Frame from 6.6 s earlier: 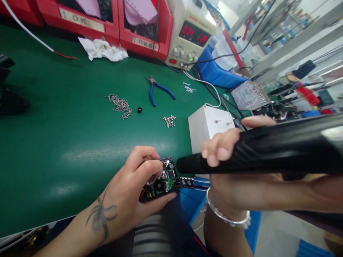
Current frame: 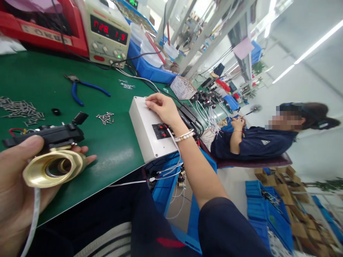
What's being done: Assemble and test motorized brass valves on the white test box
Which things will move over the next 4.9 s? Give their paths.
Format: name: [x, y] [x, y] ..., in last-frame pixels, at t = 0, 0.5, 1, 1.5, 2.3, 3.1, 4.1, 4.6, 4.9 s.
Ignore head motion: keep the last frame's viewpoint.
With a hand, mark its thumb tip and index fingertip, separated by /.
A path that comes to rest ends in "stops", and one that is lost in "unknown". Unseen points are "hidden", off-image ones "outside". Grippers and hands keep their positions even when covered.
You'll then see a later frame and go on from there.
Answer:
brass valve with black motor housing: hidden [59, 154] [73, 161] [71, 166] [85, 183] [76, 192] [61, 215] [83, 198] [91, 192]
right hand: [143, 102]/[144, 102] [143, 93]/[148, 106] [148, 96]/[147, 106] [148, 97]/[147, 106] [148, 97]/[147, 105] [143, 94]/[148, 105] [145, 94]/[148, 105] [147, 89]/[148, 105] [143, 92]/[147, 104]

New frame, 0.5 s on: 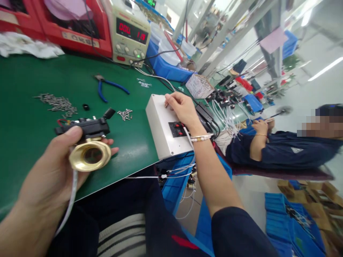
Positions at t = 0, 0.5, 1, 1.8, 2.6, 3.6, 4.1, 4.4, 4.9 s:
brass valve with black motor housing: [88, 144] [100, 151] [98, 155] [110, 171] [104, 178] [94, 196] [109, 185] [115, 181] [118, 179]
left hand: [88, 127]/[97, 133] [85, 126]/[106, 134] [80, 125]/[107, 135] [93, 138]/[118, 150] [89, 139]/[119, 154] [68, 153]/[116, 161] unknown
right hand: [162, 91]/[164, 104] [165, 94]/[164, 103] [166, 94]/[164, 103] [166, 94]/[164, 103] [161, 92]/[165, 103] [163, 92]/[165, 103] [165, 87]/[165, 103] [161, 90]/[164, 101] [162, 98]/[164, 100]

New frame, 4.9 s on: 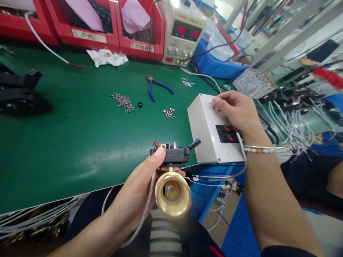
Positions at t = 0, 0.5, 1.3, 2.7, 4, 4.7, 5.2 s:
brass valve with black motor housing: [172, 178] [173, 182] [173, 184] [177, 187] [185, 199] stops
left hand: [167, 145]/[178, 161] [166, 144]/[177, 159] [167, 146]/[177, 160] [173, 158]/[184, 179] [184, 163]/[190, 178] stops
right hand: [211, 100]/[213, 102] [208, 103]/[211, 102] [216, 92]/[214, 105] [216, 87]/[214, 106] [208, 102]/[209, 102] [216, 93]/[213, 103] [216, 90]/[214, 106]

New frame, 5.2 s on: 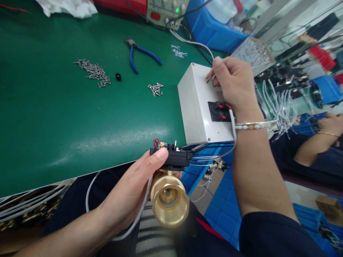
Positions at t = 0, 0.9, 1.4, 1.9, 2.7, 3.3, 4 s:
left hand: [170, 145]/[176, 160] [167, 143]/[174, 159] [167, 143]/[175, 159] [169, 142]/[174, 158] [169, 143]/[172, 157] [167, 143]/[173, 159] [164, 140]/[173, 157]
right hand: [212, 55]/[208, 78] [222, 46]/[206, 78] [212, 53]/[207, 71] [205, 70]/[205, 71] [210, 51]/[207, 79] [213, 46]/[207, 78] [213, 51]/[204, 75]

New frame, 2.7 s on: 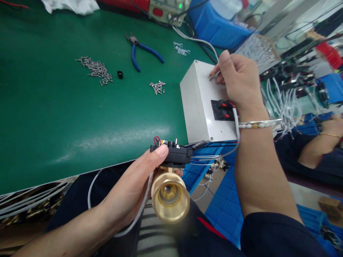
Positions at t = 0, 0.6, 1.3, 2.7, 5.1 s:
brass valve with black motor housing: [170, 180] [170, 179] [168, 177] hidden [127, 113]
right hand: [215, 48]/[210, 76] [218, 42]/[210, 76] [217, 47]/[208, 73] [209, 68]/[210, 73] unknown

